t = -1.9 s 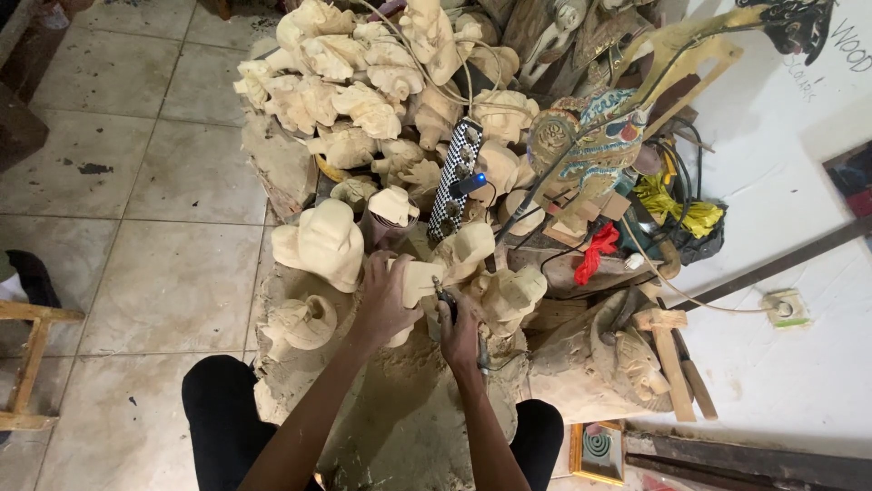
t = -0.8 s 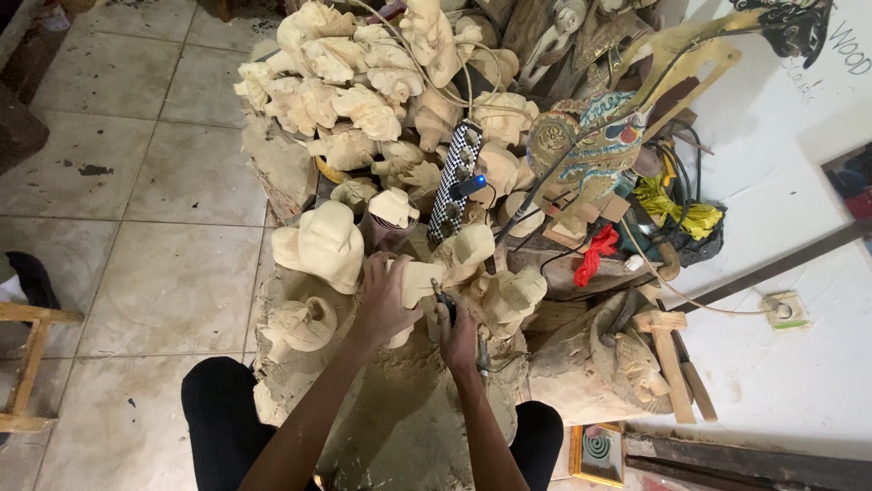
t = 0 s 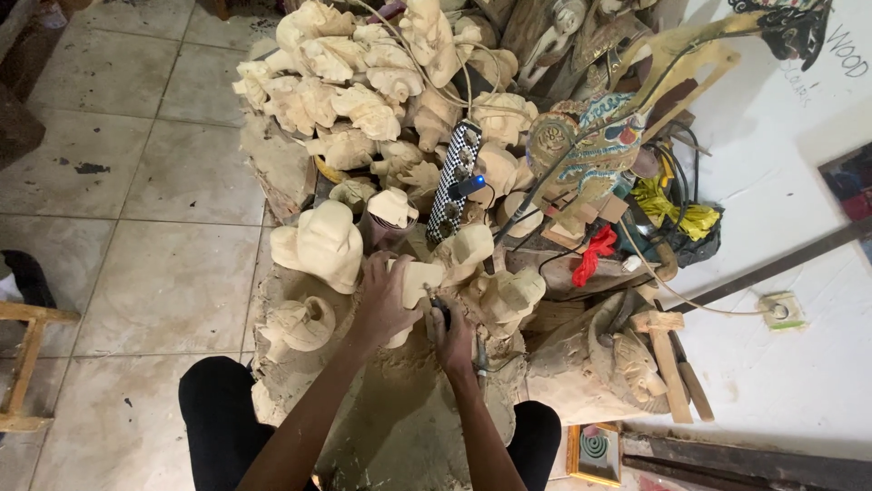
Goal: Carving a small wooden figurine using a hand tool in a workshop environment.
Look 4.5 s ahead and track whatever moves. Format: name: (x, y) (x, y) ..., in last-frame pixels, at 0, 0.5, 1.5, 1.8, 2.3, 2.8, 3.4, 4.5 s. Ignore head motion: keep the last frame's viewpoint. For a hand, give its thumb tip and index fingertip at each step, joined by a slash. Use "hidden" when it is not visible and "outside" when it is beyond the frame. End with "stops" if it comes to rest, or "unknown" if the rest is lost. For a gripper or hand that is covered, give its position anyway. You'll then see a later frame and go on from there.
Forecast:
left hand: (416, 307)/(410, 258) (409, 325)/(405, 262) (413, 311)/(405, 251) stops
right hand: (433, 306)/(437, 297) (439, 305)/(442, 296) (429, 306)/(434, 294) (426, 309)/(430, 298) (426, 311)/(429, 300) (425, 313)/(428, 306) (423, 312)/(428, 304) (426, 315)/(435, 315)

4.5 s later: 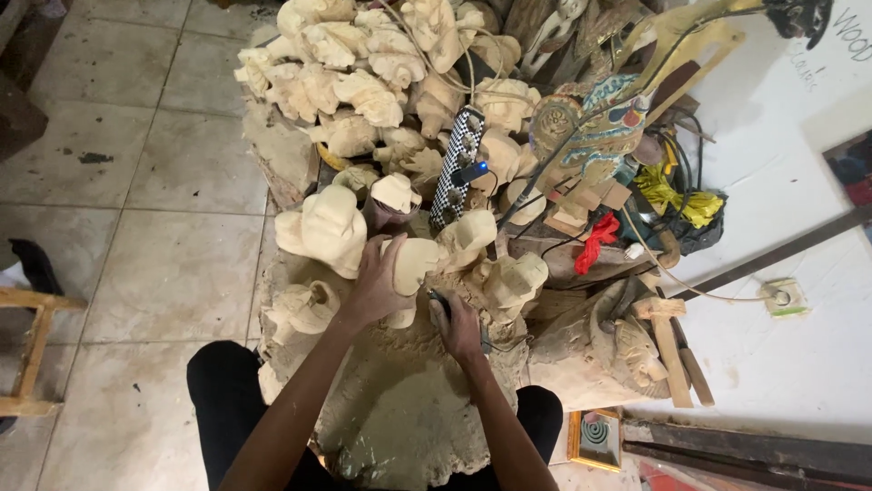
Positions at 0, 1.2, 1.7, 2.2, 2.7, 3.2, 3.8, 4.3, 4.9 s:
right hand: (429, 299)/(438, 300) (432, 297)/(437, 291) (431, 298)/(435, 291) (433, 295)/(437, 287) (432, 298)/(435, 290) (433, 295)/(437, 288) (438, 290)/(440, 282) (441, 282)/(444, 271) (440, 282)/(444, 271)

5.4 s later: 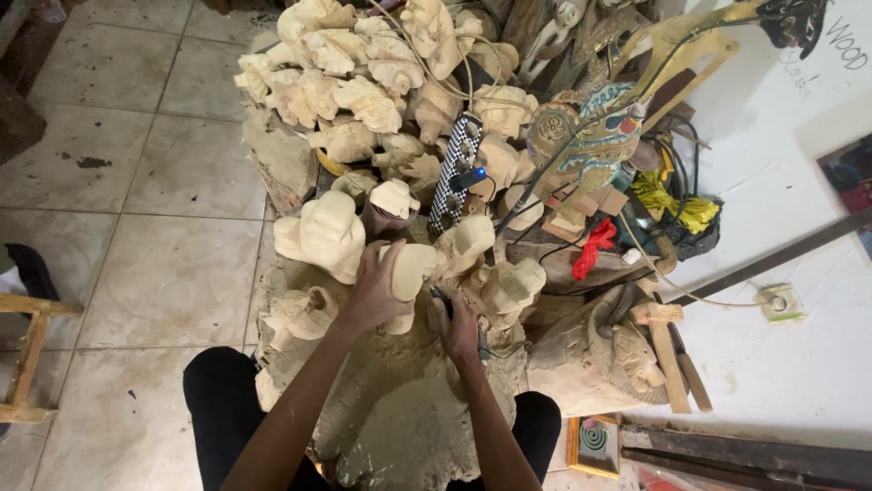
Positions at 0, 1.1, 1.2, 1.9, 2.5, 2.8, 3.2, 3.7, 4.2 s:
right hand: (433, 292)/(440, 298) (433, 299)/(436, 292) (436, 297)/(439, 294) (439, 288)/(443, 276) (433, 296)/(439, 293) stops

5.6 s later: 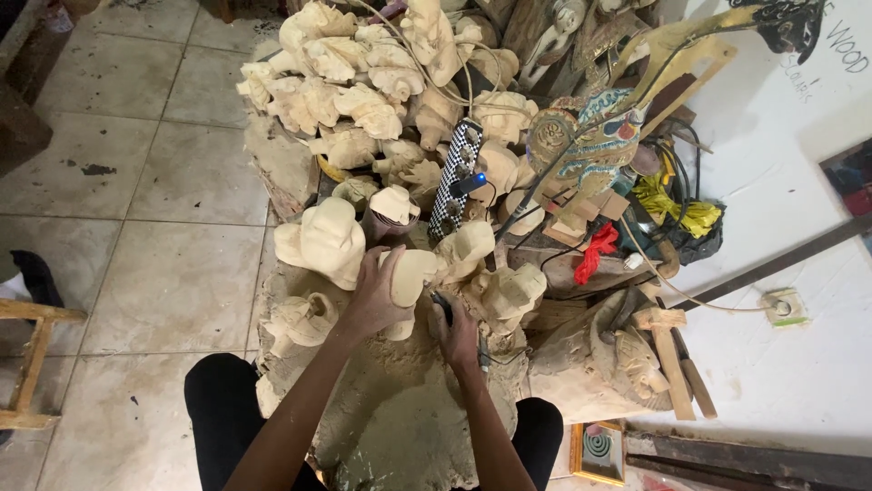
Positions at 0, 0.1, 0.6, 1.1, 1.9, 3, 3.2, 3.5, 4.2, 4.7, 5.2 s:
black rotary carving tool: (446, 308) (445, 309) (445, 309) (445, 308) (445, 308) (442, 312) (443, 312) (444, 311) (444, 306) (456, 303) (462, 301)
left hand: (413, 313)/(403, 248) (413, 312)/(403, 247) (412, 314)/(403, 247) (413, 312)/(401, 246) (413, 312)/(403, 245) (414, 311)/(403, 246) (415, 312)/(403, 246) (411, 313)/(402, 246) (413, 312)/(402, 246) (417, 314)/(409, 243) (424, 308)/(416, 232)

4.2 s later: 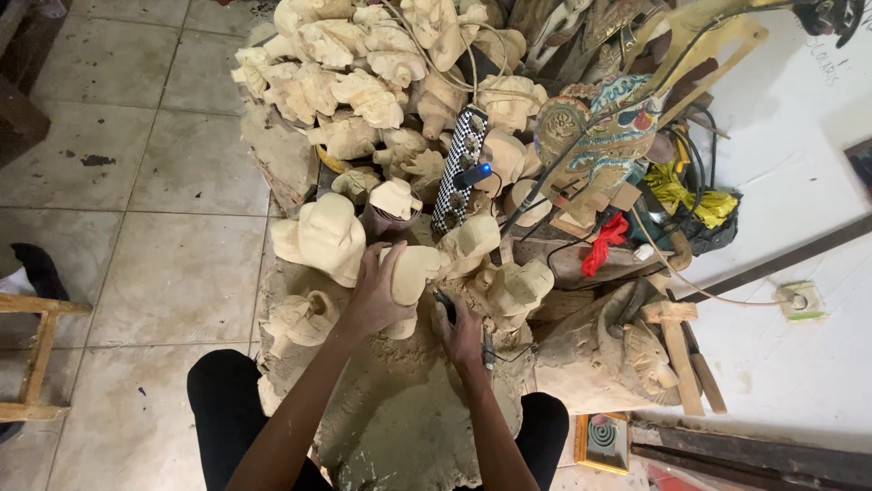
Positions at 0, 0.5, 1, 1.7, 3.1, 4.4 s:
black rotary carving tool: (448, 304) (460, 301) (466, 299) (455, 312) (446, 317) (441, 319)
left hand: (416, 311)/(404, 243) (420, 314)/(411, 240) (427, 309)/(418, 230) (421, 308)/(413, 238) (384, 298)/(398, 255) (406, 324)/(395, 257)
right hand: (437, 298)/(441, 295) (449, 292)/(453, 284) (451, 292)/(456, 281) (440, 306)/(443, 296) (435, 316)/(436, 312) (427, 319)/(429, 318)

